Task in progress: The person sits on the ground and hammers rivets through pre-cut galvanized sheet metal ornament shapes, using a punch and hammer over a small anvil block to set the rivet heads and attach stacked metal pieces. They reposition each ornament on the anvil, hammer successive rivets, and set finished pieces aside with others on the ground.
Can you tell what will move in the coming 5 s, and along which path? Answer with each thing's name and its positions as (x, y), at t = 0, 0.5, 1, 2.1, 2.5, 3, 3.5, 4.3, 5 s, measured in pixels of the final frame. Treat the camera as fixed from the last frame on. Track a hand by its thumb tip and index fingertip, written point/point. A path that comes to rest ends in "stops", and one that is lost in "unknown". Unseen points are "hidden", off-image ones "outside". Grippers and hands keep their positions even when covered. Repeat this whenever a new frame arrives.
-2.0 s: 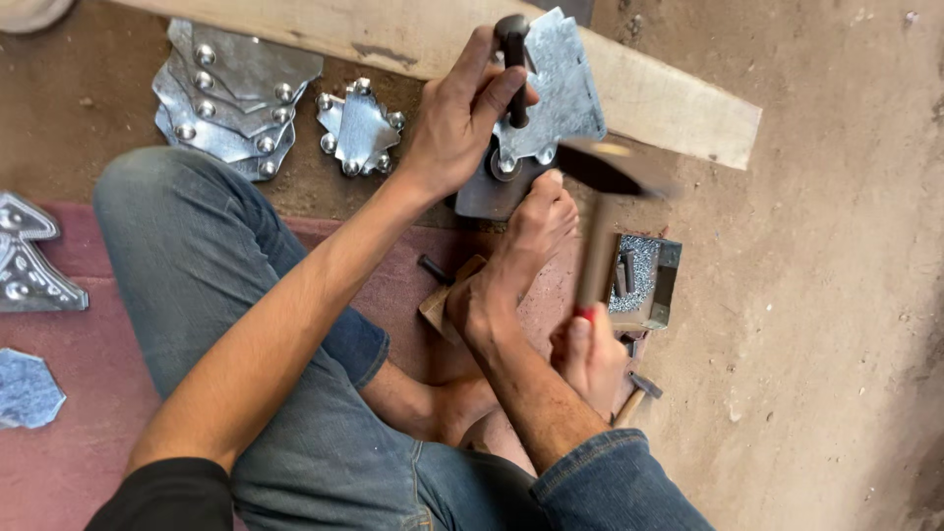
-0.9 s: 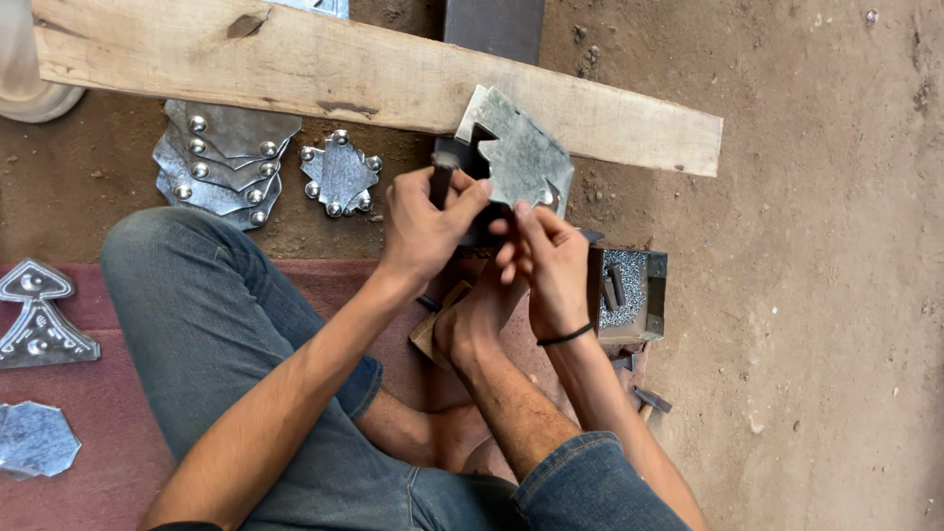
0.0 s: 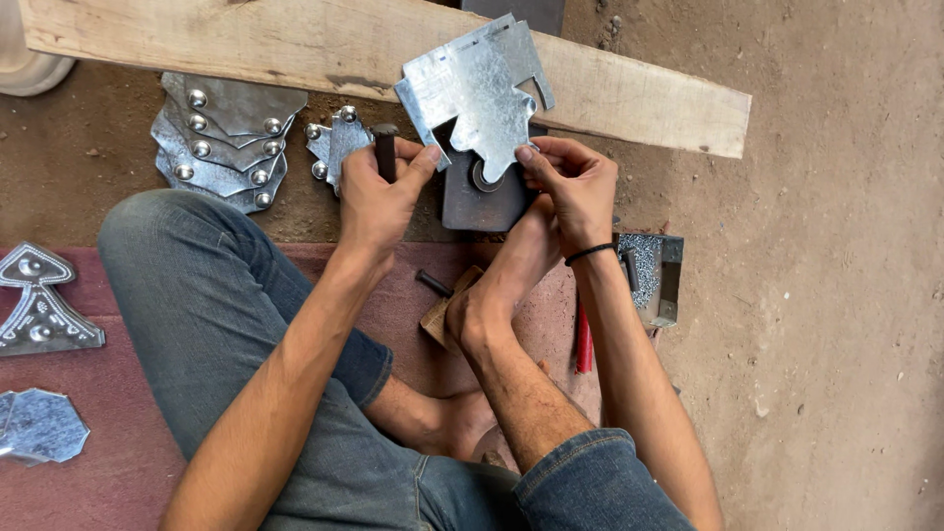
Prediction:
large red-handled hammer: (584, 332) (584, 332) (584, 332) (629, 240) (896, 485) (672, 327) (545, 239) (570, 302) (570, 302)
long steel doming punch: (385, 153) (368, 61) (503, 119) (530, 147) (528, 150) (524, 145) (508, 81) (346, 128) (423, 167)
large notched sheet metal ornament: (475, 93) (477, 86) (468, 69) (469, 81) (469, 81) (469, 81) (469, 81) (469, 81) (494, 106)
left hand: (436, 155)/(429, 166) (366, 67)/(377, 60) (505, 132)/(508, 111) (515, 166)/(540, 129) (512, 159)/(540, 128) (510, 159)/(536, 126) (511, 98)/(508, 47) (386, 107)/(386, 142) (466, 183)/(449, 183)
right hand: (524, 154)/(530, 142) (516, 150)/(524, 138) (536, 152)/(542, 141) (563, 200)/(565, 192) (542, 206)/(541, 196) (537, 204)/(536, 196) (541, 193)/(535, 193) (574, 202)/(586, 190) (533, 164)/(549, 141)

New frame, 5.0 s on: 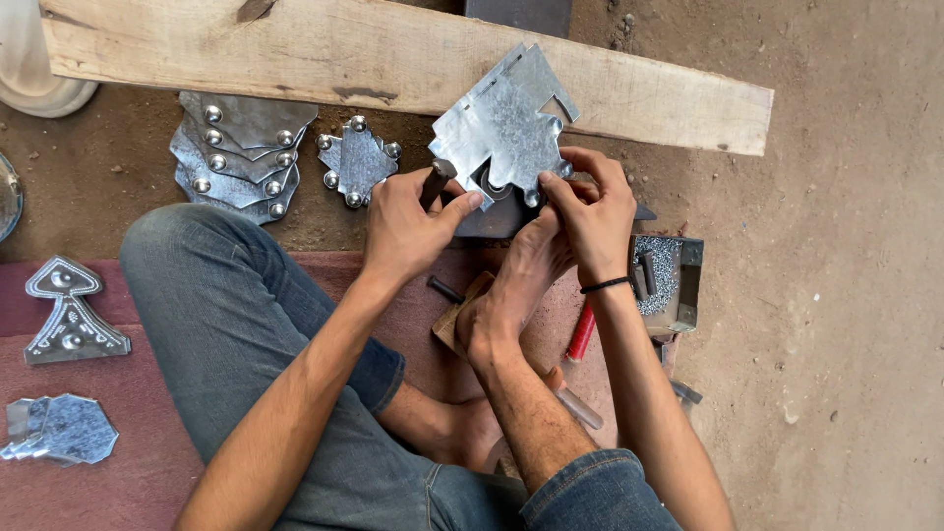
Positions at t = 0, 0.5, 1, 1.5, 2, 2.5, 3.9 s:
large red-handled hammer: (586, 317) (586, 317) (586, 317) (609, 258) (816, 258) (666, 289) hidden
long steel doming punch: (435, 184) (433, 184) (430, 182) (496, 100) (527, 141) (535, 153) (540, 173)
left hand: (478, 200)/(461, 200) (479, 204)/(458, 205) (476, 203)/(454, 208) (497, 119)/(513, 95) (522, 152)/(531, 131) (523, 163)/(540, 144) (513, 185)/(540, 154)
right hand: (546, 180)/(562, 156) (545, 183)/(559, 159) (548, 182)/(560, 156) (585, 298)/(619, 279) (621, 246)/(614, 238) (645, 259)/(621, 248) (543, 207)/(540, 216)

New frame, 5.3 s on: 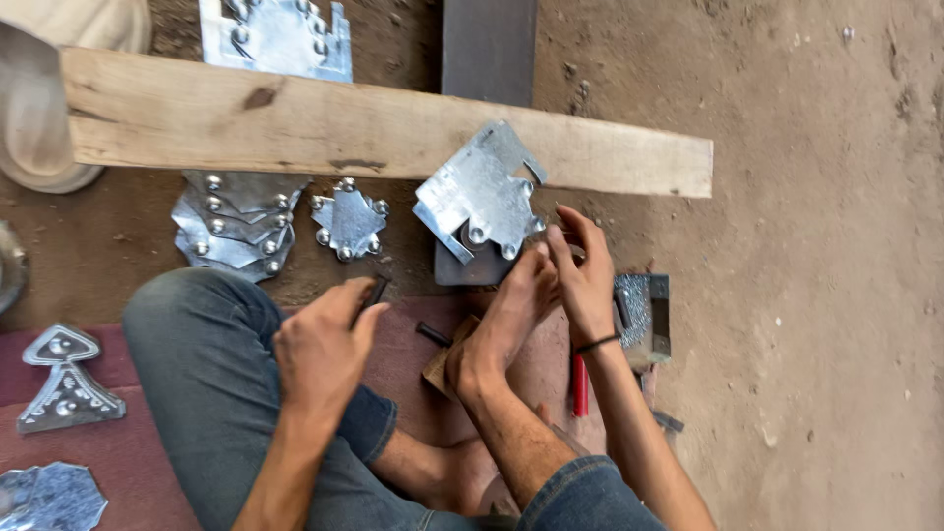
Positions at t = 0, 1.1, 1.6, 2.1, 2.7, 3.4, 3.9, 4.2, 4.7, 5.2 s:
long steel doming punch: (369, 298) (404, 338) stops
large notched sheet metal ornament: (481, 192) (285, 36) (271, 22) stops
steel ring die: (475, 235) (475, 235) (475, 235) (491, 197) (489, 221) (489, 221) (489, 221) (489, 221) (488, 242) (556, 301)
left hand: (388, 305)/(372, 280) (274, 46)/(259, 27) (251, 20)/outside (358, 260)/(346, 264) (349, 213)/(324, 206) (260, 174)/(179, 154) (320, 257)/(289, 244) (400, 308)/(377, 303) (442, 333)/(410, 328) (435, 311)/(413, 313)
right hand: (559, 247)/(564, 229) (545, 259)/(521, 259) (536, 262)/(516, 260) (475, 214)/(507, 181) (487, 226)/(526, 186) (390, 334)/(394, 303) (396, 328)/(402, 308) (441, 325)/(449, 312) (471, 255)/(492, 216) (532, 294)/(549, 278)

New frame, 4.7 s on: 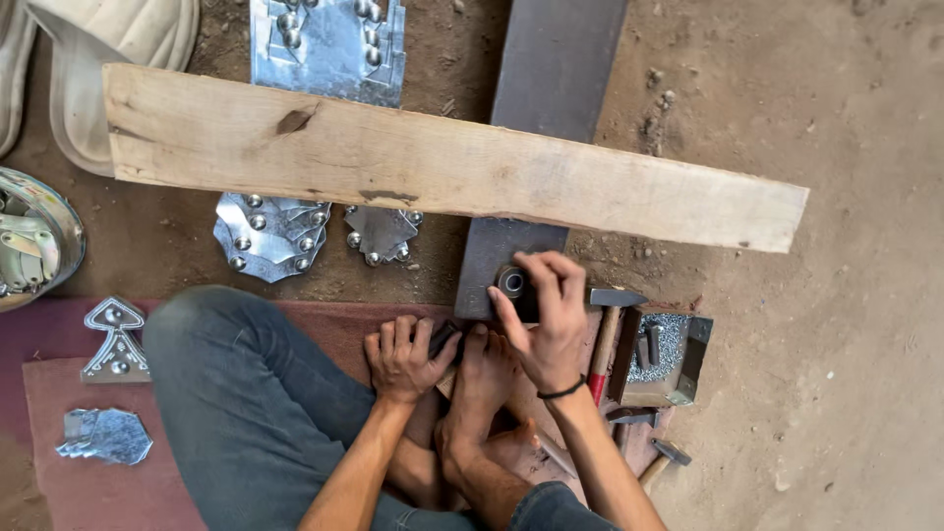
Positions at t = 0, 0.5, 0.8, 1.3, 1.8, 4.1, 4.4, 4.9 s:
steel ring die: (512, 280) (577, 333) hidden hidden hidden hidden (580, 358) (580, 358)
left hand: (458, 336)/(427, 326) (452, 319)/(431, 316) (431, 305)/(410, 283) (462, 330)/(472, 286) (496, 353)/(508, 312) (230, 382)/(223, 370) (245, 389)/(238, 378) (413, 338)/(414, 325)
right hand: (494, 287)/(523, 251) (554, 320)/(575, 307) (519, 351)/(541, 331) (482, 303)/(505, 283) (464, 296)/(484, 277) unknown

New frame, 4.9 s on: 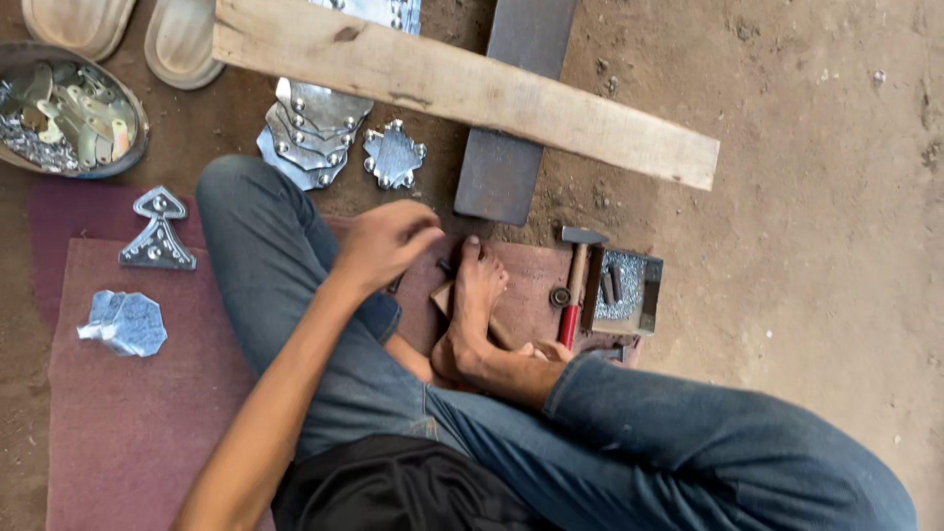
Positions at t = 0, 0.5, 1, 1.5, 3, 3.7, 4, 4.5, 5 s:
wooden plank: (465, 89) (465, 89) (465, 89) (465, 89) (465, 89) (465, 89) (466, 94) (427, 158) (424, 138)
short steel punch: (445, 267) (450, 266) (367, 182) (355, 135) (363, 235) (352, 192) (390, 154) (449, 96) (504, 42)
stack of small triangular metal ornaments: (392, 155) (392, 155) (392, 155) (386, 155) outside outside stops
small triangular metal ornament: hidden hidden hidden hidden hidden outside (621, 64) (576, 143) (520, 93)
left hand: (422, 239)/(423, 230) (440, 261)/(449, 247) (394, 184)/(379, 171) (379, 181)/(359, 140) (372, 218)/(362, 189) (381, 166)/(365, 183) (477, 36)/(444, 18) (445, 115)/(410, 105) (521, 87)/(501, 62)
right hand: (473, 244)/(469, 254) (487, 221)/(509, 220) (518, 172)/(547, 185) (393, 169)/(417, 137) outside outside (608, 61)/(625, 58) (568, 137)/(583, 135) (503, 104)/(535, 36)

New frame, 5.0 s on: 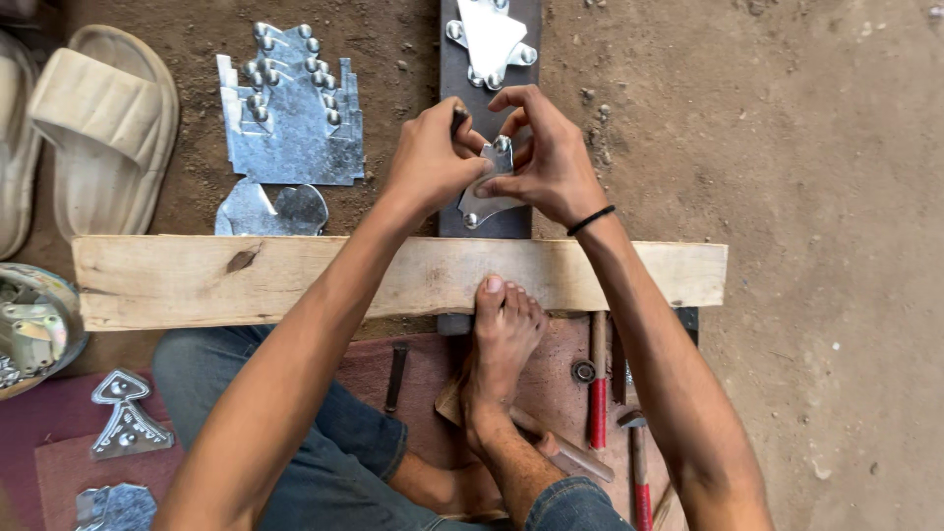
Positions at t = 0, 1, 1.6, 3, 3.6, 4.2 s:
large red-handled hammer: (599, 369) (599, 369) (602, 422) (792, 242) (667, 349) (566, 416)
short steel punch: (459, 121) (467, 136) (490, 195) (493, 107) (402, 58) (419, 245)
small triangular metal ornament: (488, 184) (484, 170) (484, 170) (484, 170) (484, 170) (473, 216)
left hand: (490, 164)/(460, 142) (469, 159)/(477, 139) (486, 210)/(501, 189) (490, 116)/(507, 96) (432, 69)/(429, 74) (436, 230)/(438, 226)
right hand: (471, 194)/(494, 108) (582, 360)/(611, 361) (581, 423)/(600, 400) (772, 303)/(695, 286) (625, 353)/(613, 356) (555, 415)/(564, 419)

